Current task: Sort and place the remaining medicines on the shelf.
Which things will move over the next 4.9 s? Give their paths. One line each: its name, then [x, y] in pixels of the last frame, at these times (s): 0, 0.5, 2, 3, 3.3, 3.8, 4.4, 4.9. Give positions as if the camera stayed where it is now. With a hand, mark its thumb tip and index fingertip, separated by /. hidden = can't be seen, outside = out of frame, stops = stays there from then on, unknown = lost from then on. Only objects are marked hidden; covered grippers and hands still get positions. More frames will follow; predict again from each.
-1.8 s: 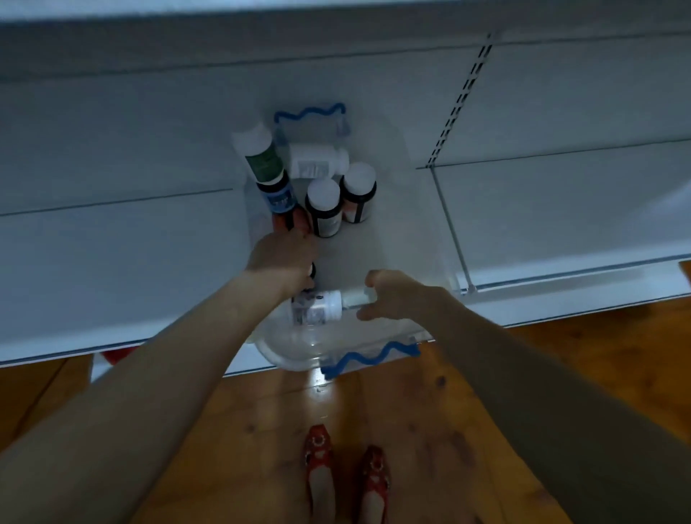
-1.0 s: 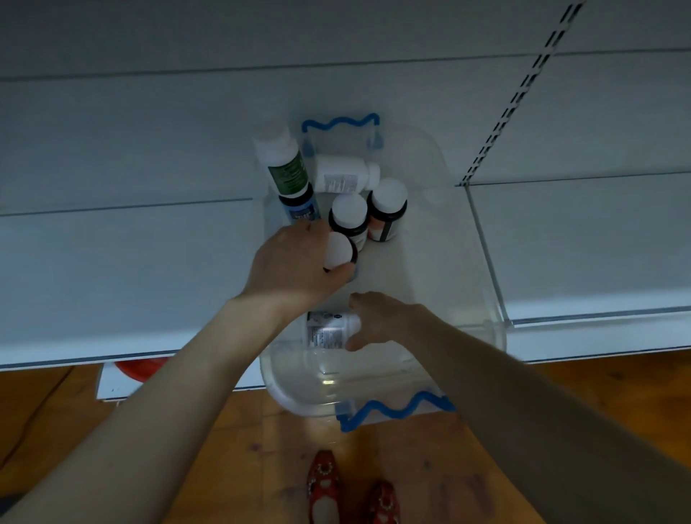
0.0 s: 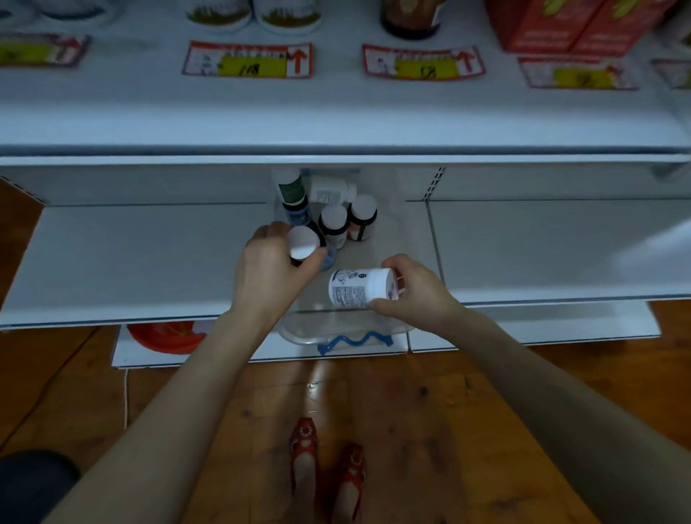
white cylindrical medicine jar: [363, 287] [414, 301] hidden outside outside outside stops
brown bottle with blue label: [311, 247] [251, 274] hidden outside outside hidden hidden hidden
left hand: [326, 245]/[290, 243] [254, 252]/[217, 242] unknown
right hand: [369, 301]/[379, 265] [448, 296]/[452, 198] unknown

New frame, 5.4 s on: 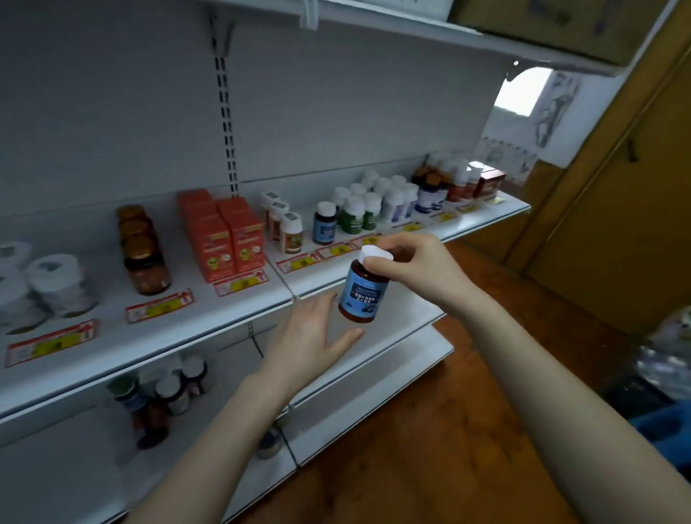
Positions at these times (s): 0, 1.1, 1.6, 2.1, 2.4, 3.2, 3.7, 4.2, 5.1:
brown bottle with blue label: [365, 285] [334, 162] [314, 198] [312, 203] stops
left hand: [364, 320]/[343, 279] [356, 279]/[346, 280] [355, 277]/[348, 278] [356, 279]/[348, 277] [356, 279]/[349, 275] [351, 274]/[344, 283] [261, 386]/[253, 408] [147, 503]/[139, 522] [152, 452]/[146, 458]
right hand: [362, 259]/[366, 254] [336, 147]/[336, 134] [311, 190]/[302, 180] [313, 199]/[305, 193] [311, 198]/[305, 193] [314, 177]/[307, 181] [248, 264]/[241, 267] [197, 396]/[194, 389] [170, 375]/[176, 354]

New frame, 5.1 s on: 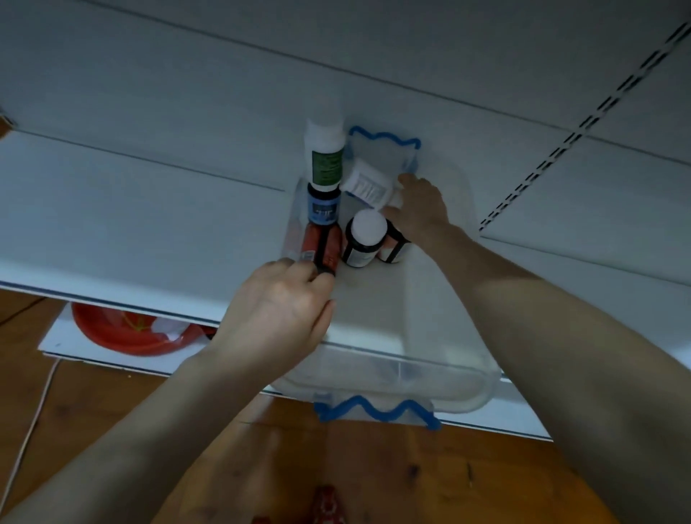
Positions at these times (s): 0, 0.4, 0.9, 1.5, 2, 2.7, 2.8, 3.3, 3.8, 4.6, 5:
white bottle with green label: [325, 153] [327, 156] [336, 148] [315, 242] hidden hidden hidden hidden hidden hidden hidden
white bottle with blue-purple label: [370, 186] [388, 204] [381, 288] [408, 336] hidden hidden hidden hidden hidden outside outside
left hand: [325, 297]/[310, 296] [316, 188]/[307, 148] [346, 140]/[326, 101] [345, 267]/[293, 209] unknown
right hand: [379, 204]/[398, 182] [402, 213]/[416, 192] [392, 294]/[392, 257] [426, 343]/[423, 281] unknown

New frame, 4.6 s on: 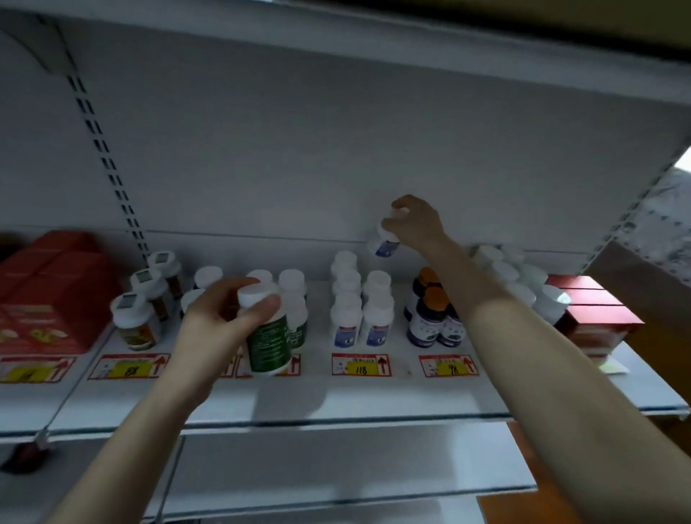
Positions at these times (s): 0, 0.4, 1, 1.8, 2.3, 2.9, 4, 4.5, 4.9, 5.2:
white bottle with green label: [266, 331] [276, 322] [287, 287] [269, 220] [265, 258] [267, 266] [263, 265] [261, 263] [261, 263] hidden
white bottle with blue-purple label: [387, 237] [373, 261] [371, 264] [371, 264] [371, 264] [371, 264] [371, 264] [371, 264] hidden hidden
left hand: [286, 299]/[268, 281] [284, 292]/[276, 276] [271, 258]/[281, 244] [266, 193]/[277, 175] [262, 249]/[277, 233] [263, 264]/[276, 245] [261, 253]/[267, 239] [137, 339]/[135, 344] outside outside
right hand: [384, 218]/[391, 202] [369, 252]/[376, 252] [345, 226]/[345, 228] [298, 267]/[317, 241] [317, 295]/[327, 280] [320, 295]/[321, 291] [327, 294]/[326, 286] [213, 307]/[216, 306] outside outside

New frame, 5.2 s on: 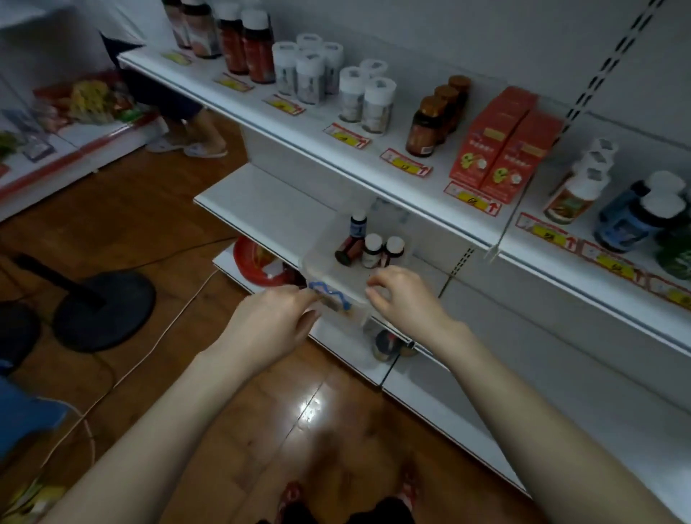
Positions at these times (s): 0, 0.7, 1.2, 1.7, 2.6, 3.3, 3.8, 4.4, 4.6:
brown bottle with blue label: [357, 226] [357, 226] [357, 226] [357, 226] [357, 237] [339, 243] [302, 227] [295, 242] [314, 236]
dark bottle with pink and white label: [371, 250] [371, 250] [368, 251] [363, 261] [363, 283] [361, 273] [351, 280] [374, 308] [390, 311]
left hand: [317, 314]/[317, 306] [294, 267]/[289, 264] [304, 263]/[300, 271] [321, 245]/[318, 249] [347, 228]/[355, 219] [337, 232]/[334, 226] [288, 193]/[294, 198] [284, 188]/[296, 183] [308, 186]/[316, 181]
right hand: [367, 282]/[368, 282] [361, 254]/[363, 255] [362, 252]/[376, 240] [354, 257]/[366, 245] [358, 281]/[373, 263] [359, 269]/[377, 252] [353, 272]/[370, 248] [395, 280]/[399, 256] [414, 288]/[420, 264]

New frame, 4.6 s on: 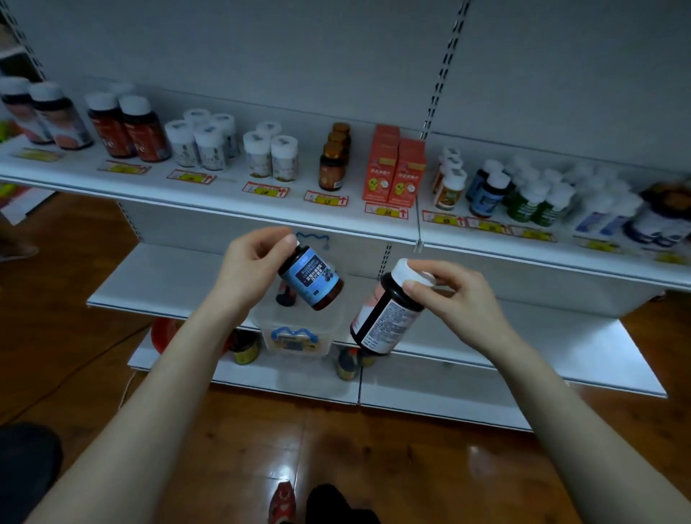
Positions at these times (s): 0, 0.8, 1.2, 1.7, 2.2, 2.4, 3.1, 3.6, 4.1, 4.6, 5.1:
brown bottle with blue label: [309, 274] [502, 166] [518, 117] [499, 136] [488, 155] [486, 158] [486, 160] [486, 160] [486, 160] hidden hidden
dark bottle with pink and white label: [390, 308] [552, 260] [587, 210] [580, 208] [568, 204] [565, 206] [560, 203] [523, 199] [365, 227] [50, 238] outside
left hand: [291, 236]/[297, 230] [515, 137]/[513, 125] [527, 97]/[524, 81] [511, 123]/[509, 110] [495, 152]/[496, 145] [492, 156]/[494, 150] [501, 138]/[500, 139] [508, 219]/[498, 206] [386, 266]/[338, 244] [71, 273]/[67, 255] [1, 208]/outside
right hand: [405, 282]/[403, 264] [559, 255]/[568, 238] [585, 206]/[589, 191] [574, 209]/[577, 197] [561, 210]/[564, 198] [558, 211]/[560, 200] [554, 205]/[558, 195] [531, 185]/[540, 165] [352, 167]/[356, 159] [2, 153]/[0, 162] outside

